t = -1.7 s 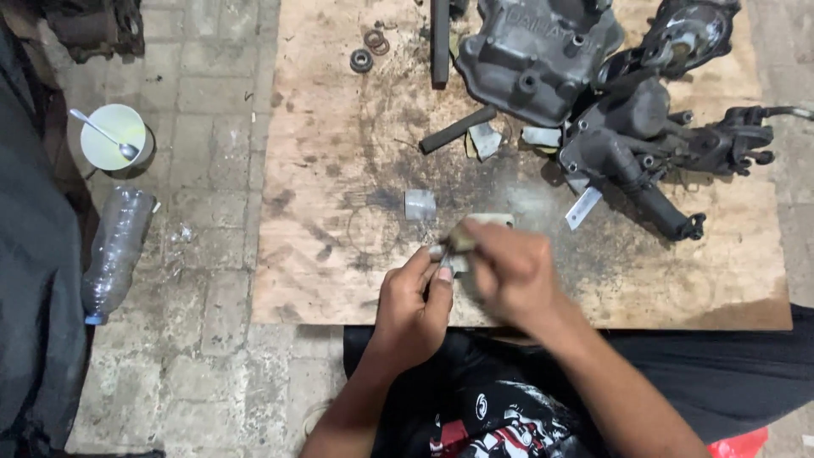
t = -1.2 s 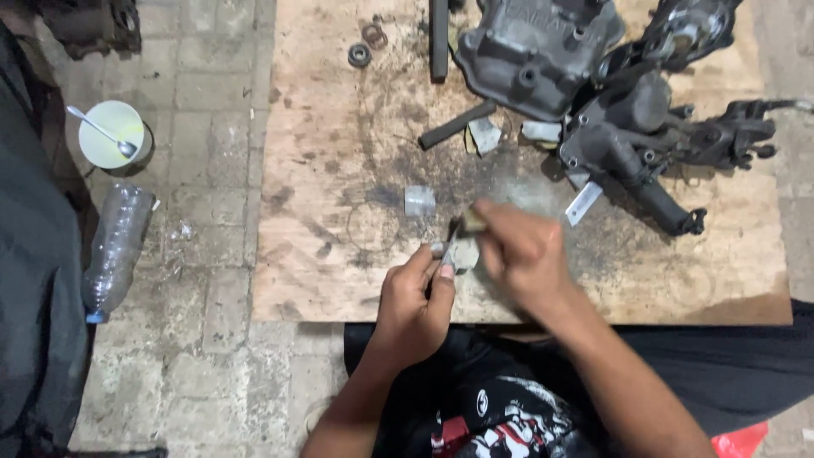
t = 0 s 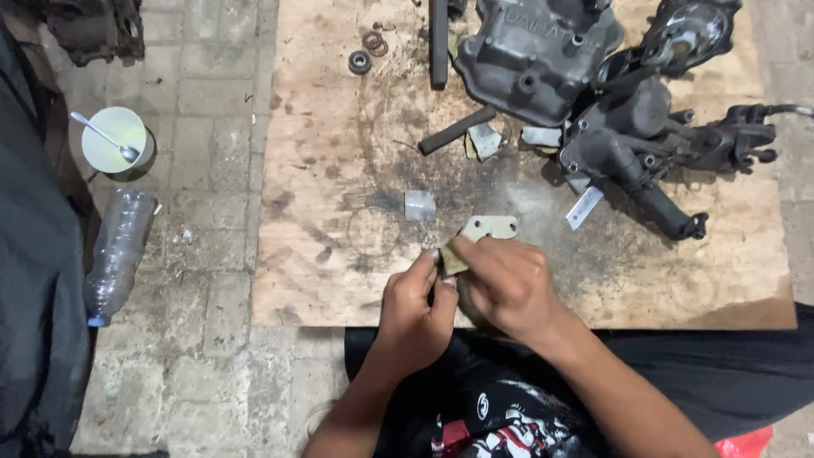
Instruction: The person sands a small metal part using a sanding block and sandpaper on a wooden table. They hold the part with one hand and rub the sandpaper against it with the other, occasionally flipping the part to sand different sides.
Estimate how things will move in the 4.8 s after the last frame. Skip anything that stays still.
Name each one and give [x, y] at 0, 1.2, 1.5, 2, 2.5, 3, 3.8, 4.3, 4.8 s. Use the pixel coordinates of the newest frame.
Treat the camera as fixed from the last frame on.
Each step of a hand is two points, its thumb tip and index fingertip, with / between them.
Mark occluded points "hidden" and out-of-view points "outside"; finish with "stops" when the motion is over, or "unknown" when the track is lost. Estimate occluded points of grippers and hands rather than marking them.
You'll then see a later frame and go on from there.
pale metal bracket with holes: [472, 233] [458, 263] [460, 261] [471, 236] [455, 264] [458, 266] [462, 261] [459, 263] [470, 231]
folded piece of sandpaper: [453, 260] [466, 242] [468, 235] [457, 255] [465, 244] [468, 238] [472, 229] [466, 241] [451, 252]
right hand: [465, 261]/[451, 244] [476, 246]/[467, 227] [481, 240]/[471, 221] [471, 253]/[455, 238] [474, 254]/[463, 232] [478, 249]/[470, 227] [482, 235]/[469, 216] [477, 251]/[467, 228] [463, 264]/[455, 244]

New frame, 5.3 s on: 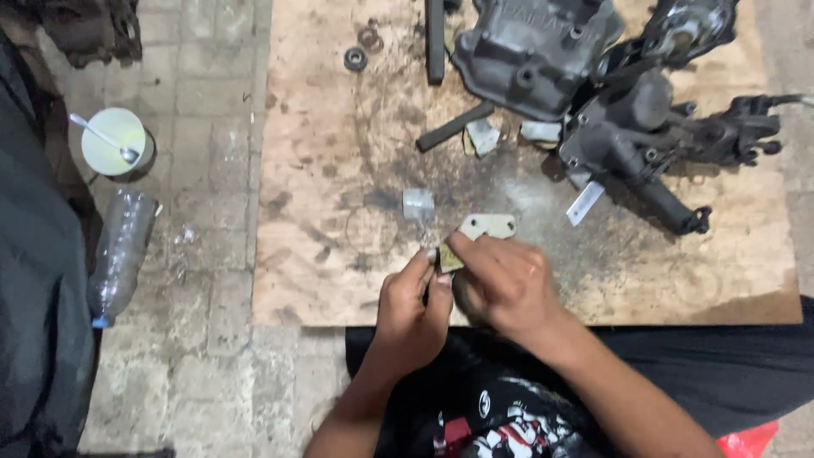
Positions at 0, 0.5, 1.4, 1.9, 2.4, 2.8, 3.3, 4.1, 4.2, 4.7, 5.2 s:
pale metal bracket with holes: [472, 232] [468, 249] [478, 263] [475, 266] [476, 267] [472, 268] stops
folded piece of sandpaper: [450, 257] [503, 199] [528, 239] [520, 243] [520, 243] [516, 244] [514, 242] [508, 230] [509, 231] [521, 253] [521, 255]
left hand: [438, 274]/[454, 263] [443, 275]/[460, 263] [464, 280]/[467, 286] [455, 263]/[463, 304] [465, 266]/[460, 308] [473, 278]/[464, 314] [471, 283]/[465, 313] [462, 309]/[477, 301] [462, 305]/[476, 302] [459, 307]/[475, 297] [462, 309]/[477, 295]
right hand: [461, 259]/[449, 241] [515, 209]/[507, 195] [511, 237]/[514, 235] [506, 242]/[507, 237] [506, 241]/[507, 235] [502, 242]/[502, 238] [498, 243]/[499, 238] [500, 224]/[499, 221] [501, 225]/[500, 225] [505, 240]/[498, 241] [506, 239]/[501, 238]

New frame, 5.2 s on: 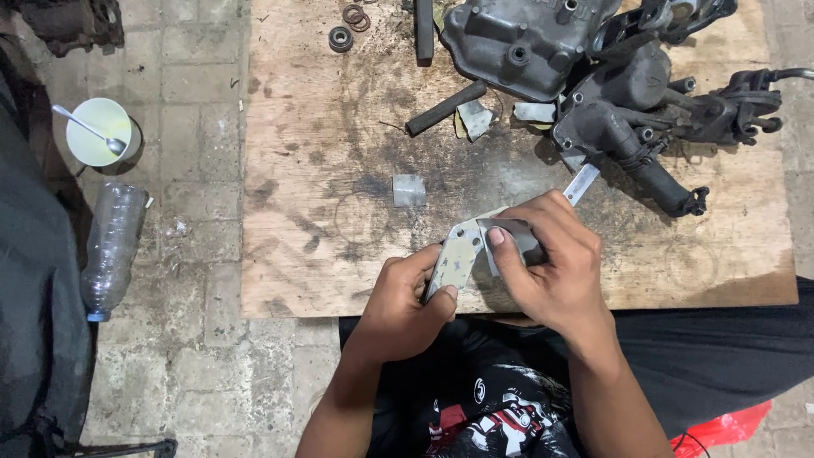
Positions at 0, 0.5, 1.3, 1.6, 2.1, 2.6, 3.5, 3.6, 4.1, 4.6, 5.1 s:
pale metal bracket with holes: [458, 252] [457, 253] [454, 265] [436, 247] [423, 243] [432, 243] [431, 249] [441, 244] [434, 246] [433, 243] [447, 239]
folded piece of sandpaper: [511, 240] [497, 238] [469, 236] [455, 219] [443, 233] [453, 223] [461, 233] [480, 224] [467, 228] [459, 225] [480, 213]
left hand: [452, 295]/[468, 281] [448, 292]/[468, 278] [468, 306]/[451, 231] [417, 262]/[418, 221] [416, 256]/[419, 222] [413, 260]/[422, 226] [416, 263]/[429, 230] [420, 264]/[430, 231] [420, 264]/[432, 227] [422, 260]/[431, 224] [434, 262]/[408, 217]
right hand: [496, 224]/[491, 223] [483, 223]/[482, 227] [465, 234]/[456, 233] [441, 218]/[439, 210] [439, 240]/[431, 233] [453, 234]/[445, 231] [444, 235]/[452, 253] [459, 221]/[461, 229] [452, 233]/[469, 251] [443, 231]/[451, 233] [452, 215]/[477, 238]

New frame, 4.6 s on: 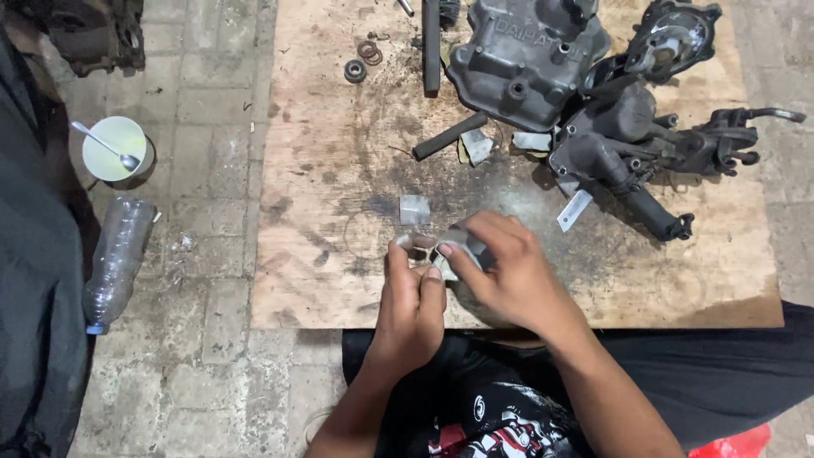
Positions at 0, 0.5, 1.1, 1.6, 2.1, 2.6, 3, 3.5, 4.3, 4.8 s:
pale metal bracket with holes: [438, 260] [450, 256] [452, 261] [447, 264] [452, 266] [458, 265] [464, 263] [452, 261] stops
folded piece of sandpaper: [463, 243] [483, 232] [486, 237] [472, 250] [482, 249] [491, 242] [501, 235] [474, 256] [480, 248] [486, 248]
left hand: [428, 276]/[436, 242] [438, 278]/[414, 235] [442, 282]/[407, 247] [446, 281]/[419, 242] [446, 284]/[424, 243] [449, 284]/[434, 244] [451, 287]/[428, 245] [449, 281]/[433, 240] [453, 279]/[446, 238] [449, 278]/[442, 237]
right hand: [448, 248]/[455, 250] [456, 233]/[479, 256] [468, 237]/[483, 254] [457, 256]/[464, 262] [466, 253]/[476, 260] [472, 236]/[486, 257] [486, 228]/[502, 258] [461, 263]/[476, 276] [463, 249]/[480, 271] [472, 247]/[482, 267]

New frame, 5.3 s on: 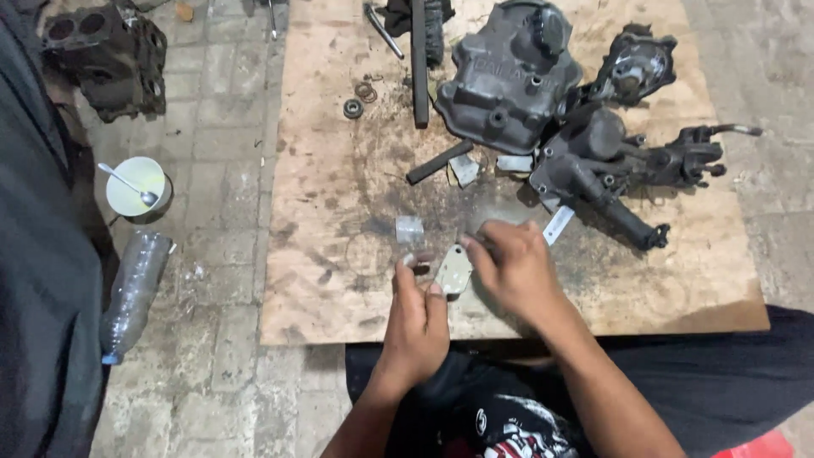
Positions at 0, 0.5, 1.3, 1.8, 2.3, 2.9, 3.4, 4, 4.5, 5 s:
folded piece of sandpaper: [485, 244] [456, 275] [487, 235] [468, 272] [476, 264] [481, 250] [461, 263] [451, 274] [468, 258] [470, 249]
left hand: [436, 289]/[428, 255] [435, 290]/[430, 253] [437, 290]/[436, 255] [432, 288]/[431, 250] [430, 287]/[427, 250] [432, 291]/[429, 254] [429, 277]/[401, 239] [429, 292]/[422, 250] [430, 289]/[416, 246] [433, 290]/[413, 250]
right hand: [468, 241]/[488, 263] [448, 280]/[455, 289] [474, 236]/[491, 258] [456, 271]/[454, 283] [463, 265]/[459, 269] [467, 247]/[469, 266] [441, 264]/[450, 276] [436, 271]/[438, 283] [455, 257]/[453, 274] [451, 244]/[463, 263]

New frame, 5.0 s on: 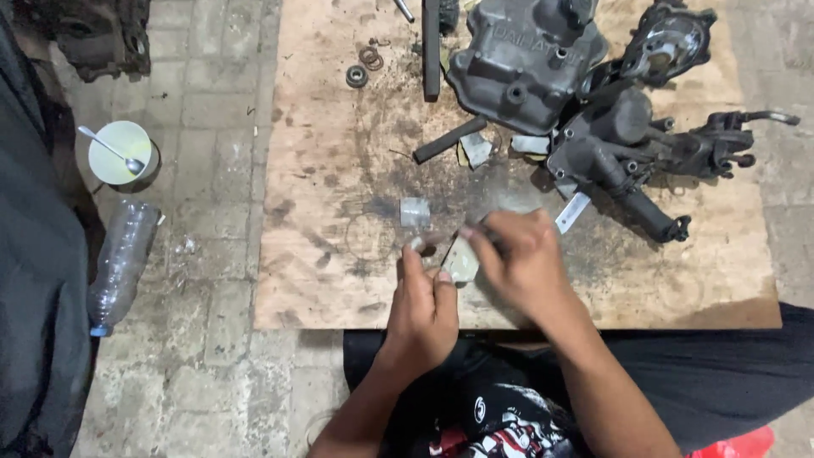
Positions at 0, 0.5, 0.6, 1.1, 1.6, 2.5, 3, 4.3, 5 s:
pale metal bracket with holes: [457, 258] [452, 251] [450, 258] [452, 262] [455, 260] [479, 258] [470, 258] stops
folded piece of sandpaper: [486, 237] [464, 264] [475, 248] [482, 246] [486, 238] [513, 231] [506, 228] [495, 235] [497, 233]
left hand: [446, 279]/[425, 236] [442, 279]/[437, 238] [444, 277]/[435, 235] [442, 279]/[437, 234] [445, 280]/[428, 236] [460, 281]/[453, 243] [452, 284]/[450, 245] [447, 278]/[447, 244] [445, 276]/[444, 239]
right hand: [466, 230]/[478, 251] [452, 271]/[447, 270] [457, 248]/[468, 269] [466, 245]/[470, 263] [467, 236]/[471, 249] [501, 233]/[514, 242] [491, 230]/[506, 241] [478, 243]/[499, 254] [476, 239]/[496, 246]

